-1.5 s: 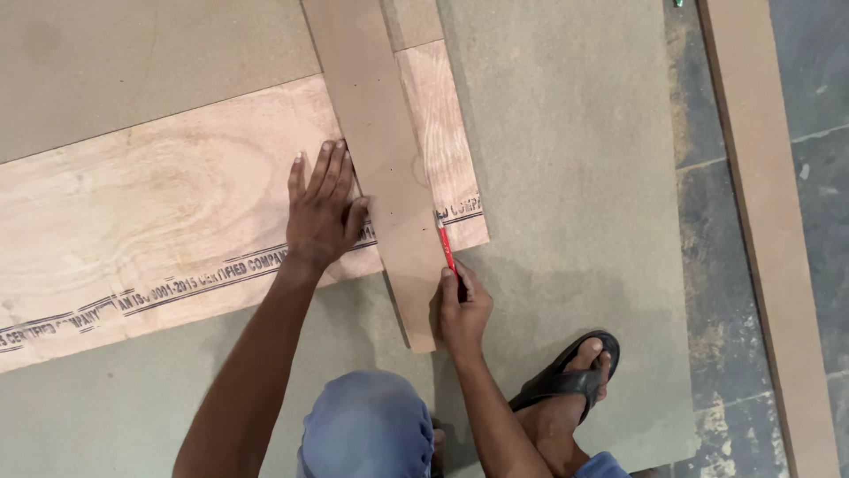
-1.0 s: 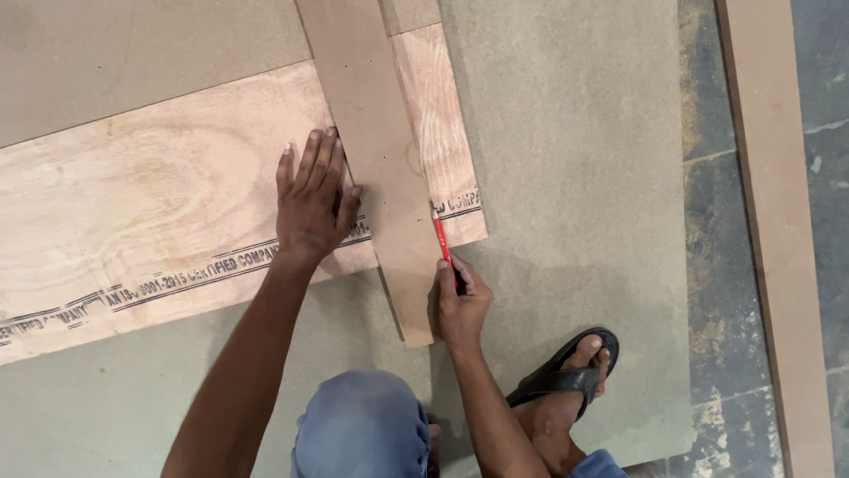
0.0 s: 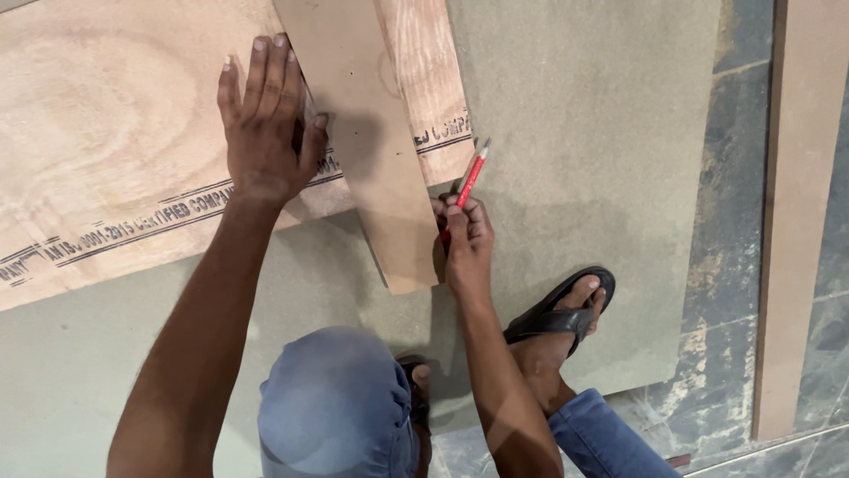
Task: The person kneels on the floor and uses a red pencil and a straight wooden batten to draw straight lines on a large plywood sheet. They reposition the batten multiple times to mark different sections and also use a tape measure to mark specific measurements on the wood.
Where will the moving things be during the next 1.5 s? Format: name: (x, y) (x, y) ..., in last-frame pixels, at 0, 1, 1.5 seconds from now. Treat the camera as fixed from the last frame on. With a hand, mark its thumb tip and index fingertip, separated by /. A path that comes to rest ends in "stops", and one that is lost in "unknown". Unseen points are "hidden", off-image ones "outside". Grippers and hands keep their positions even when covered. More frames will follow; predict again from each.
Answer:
red pencil: (470, 182) (435, 174) (499, 127)
long straight wooden batten: (356, 100) (358, 100) (350, 58)
left hand: (319, 115)/(292, 58) (319, 111)/(293, 57) (295, 98)/(262, 39)
right hand: (456, 205)/(448, 200) (435, 203)/(431, 192) (505, 163)/(502, 143)

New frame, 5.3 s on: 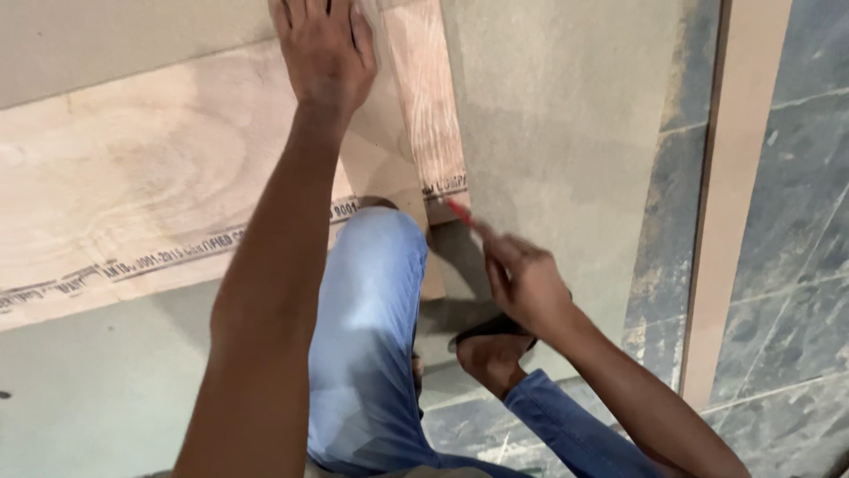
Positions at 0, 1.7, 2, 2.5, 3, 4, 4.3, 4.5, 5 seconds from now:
red pencil: (460, 212) (463, 226) (499, 93) (621, 258) (565, 247) (296, 259) (174, 265) (150, 297) (183, 323)
long straight wooden batten: (378, 113) (378, 113) (378, 113) (378, 113) (565, 196) outside stops
right hand: (495, 262)/(481, 224) (499, 260)/(491, 238) (518, 132)/(521, 103) (621, 279)/(627, 263) (539, 252)/(570, 242) (209, 164)/(158, 135) (204, 269)/(163, 258) (173, 303)/(155, 298) (190, 324)/(159, 322)

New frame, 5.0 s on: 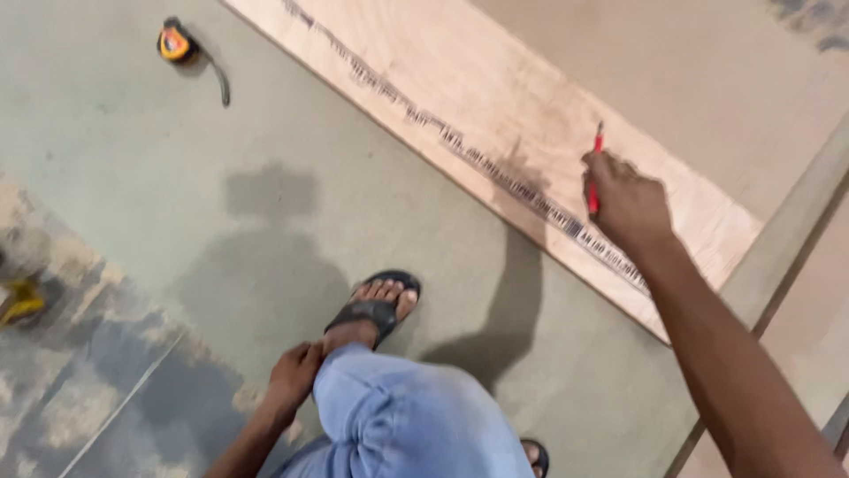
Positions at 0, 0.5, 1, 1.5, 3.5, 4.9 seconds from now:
red pencil: (596, 167) (593, 166) (591, 167) (491, 75) hidden outside
long straight wooden batten: (812, 312) (812, 312) (812, 312) hidden outside outside
left hand: (320, 339)/(322, 353) (327, 331)/(330, 344) (362, 309)/(355, 305) (337, 129)/(318, 101) outside outside
right hand: (592, 173)/(591, 153) (585, 179)/(586, 163) (584, 169)/(588, 153) (478, 96)/(481, 76) (611, 10)/(645, 25) outside

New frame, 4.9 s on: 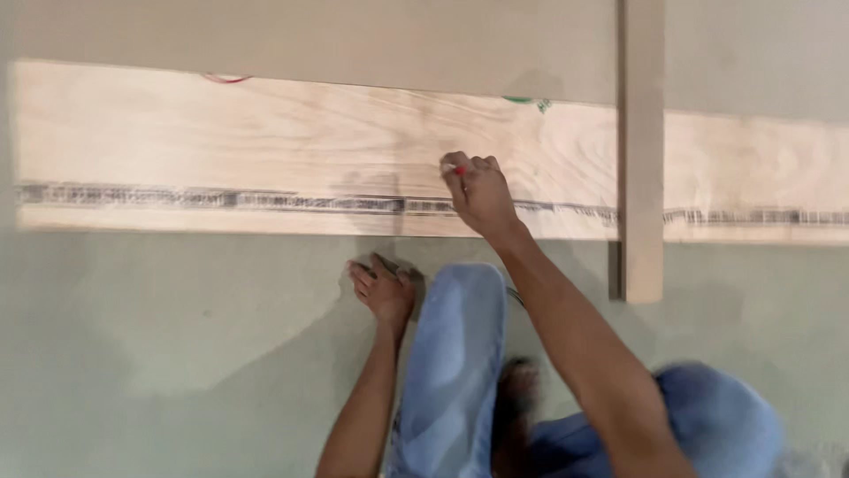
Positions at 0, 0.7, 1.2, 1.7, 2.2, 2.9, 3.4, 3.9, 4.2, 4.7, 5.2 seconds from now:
red pencil: (458, 170) (209, 24) outside outside outside outside outside outside outside (435, 2) (544, 83)
left hand: (393, 269)/(367, 258) (57, 84)/(35, 71) (24, 27)/(1, 24) (43, 20)/(22, 33) (33, 14)/(14, 25) (44, 19)/(18, 29) (36, 14)/(10, 27) (39, 10)/(14, 24) (50, 30)/(19, 31) (401, 113)/(386, 77) (442, 107)/(429, 69)
right hand: (451, 169)/(449, 162) (187, 11)/(180, 1) outside outside outside outside outside outside outside unknown

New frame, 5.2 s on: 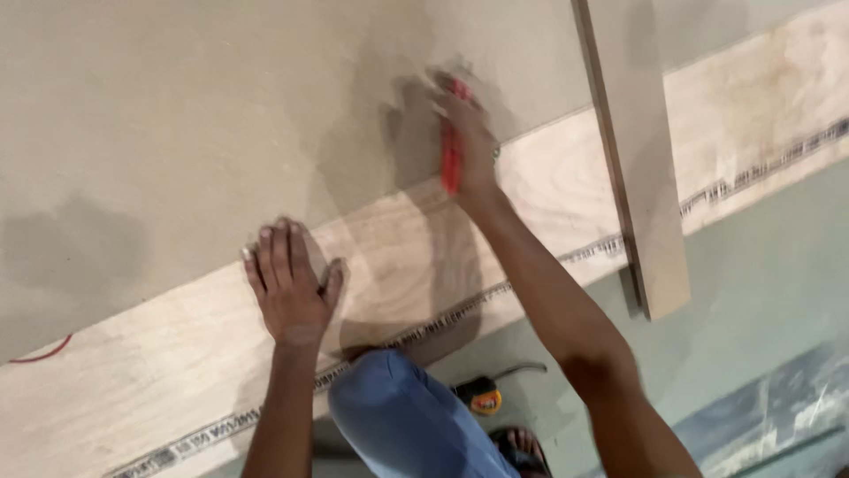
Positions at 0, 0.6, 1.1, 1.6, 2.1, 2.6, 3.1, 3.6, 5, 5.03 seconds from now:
red pencil: (454, 137) (569, 336) (731, 235) (642, 317) (555, 351) stops
long straight wooden batten: (629, 113) (629, 113) (629, 113) (598, 194) (443, 200) (433, 190) (422, 173) (410, 167) (410, 204) (410, 204)
yellow and black tape measure: (482, 397) (560, 307) (757, 289) stops
left hand: (336, 249)/(291, 214) (339, 259)/(301, 228) (591, 270)/(592, 232) (569, 335)/(562, 312) (488, 347)/(467, 330) (480, 340)/(478, 330) (478, 332)/(474, 321) stops
right hand: (454, 107)/(442, 84) (576, 319)/(585, 304) (716, 228)/(739, 219) (632, 298)/(634, 292) (544, 345)/(539, 332) (552, 337)/(554, 324) (546, 330)/(544, 317) (545, 329)/(544, 318) (541, 342)/(544, 329) (541, 342)/(543, 328)

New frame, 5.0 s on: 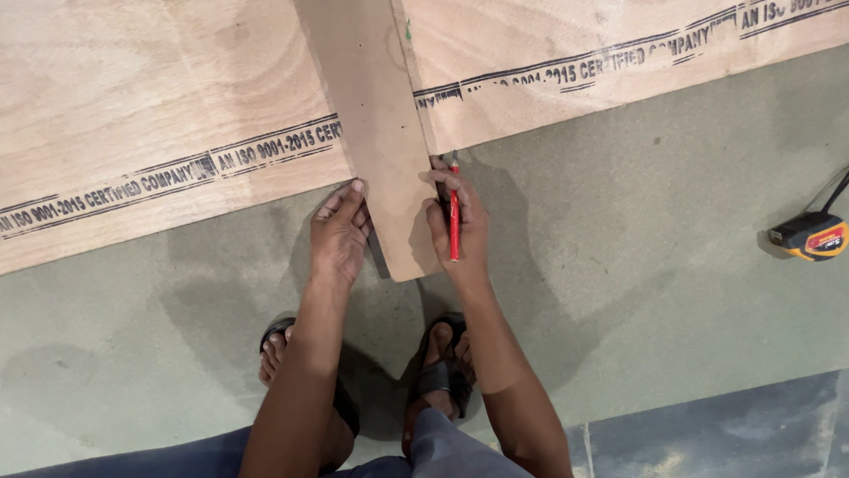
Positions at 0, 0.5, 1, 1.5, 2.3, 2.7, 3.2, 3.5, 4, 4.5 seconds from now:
red pencil: (454, 215) (452, 215) (453, 219) (536, 68) outside outside outside outside outside outside
long straight wooden batten: (374, 100) (373, 103) (373, 100) outside stops
left hand: (356, 186)/(362, 182) (356, 186)/(361, 182) (354, 184)/(360, 181) (367, 11)/outside outside outside outside outside outside outside
right hand: (433, 205)/(430, 177) (434, 206)/(431, 176) (433, 206)/(432, 178) (527, 61)/(528, 27) outside outside outside outside outside outside

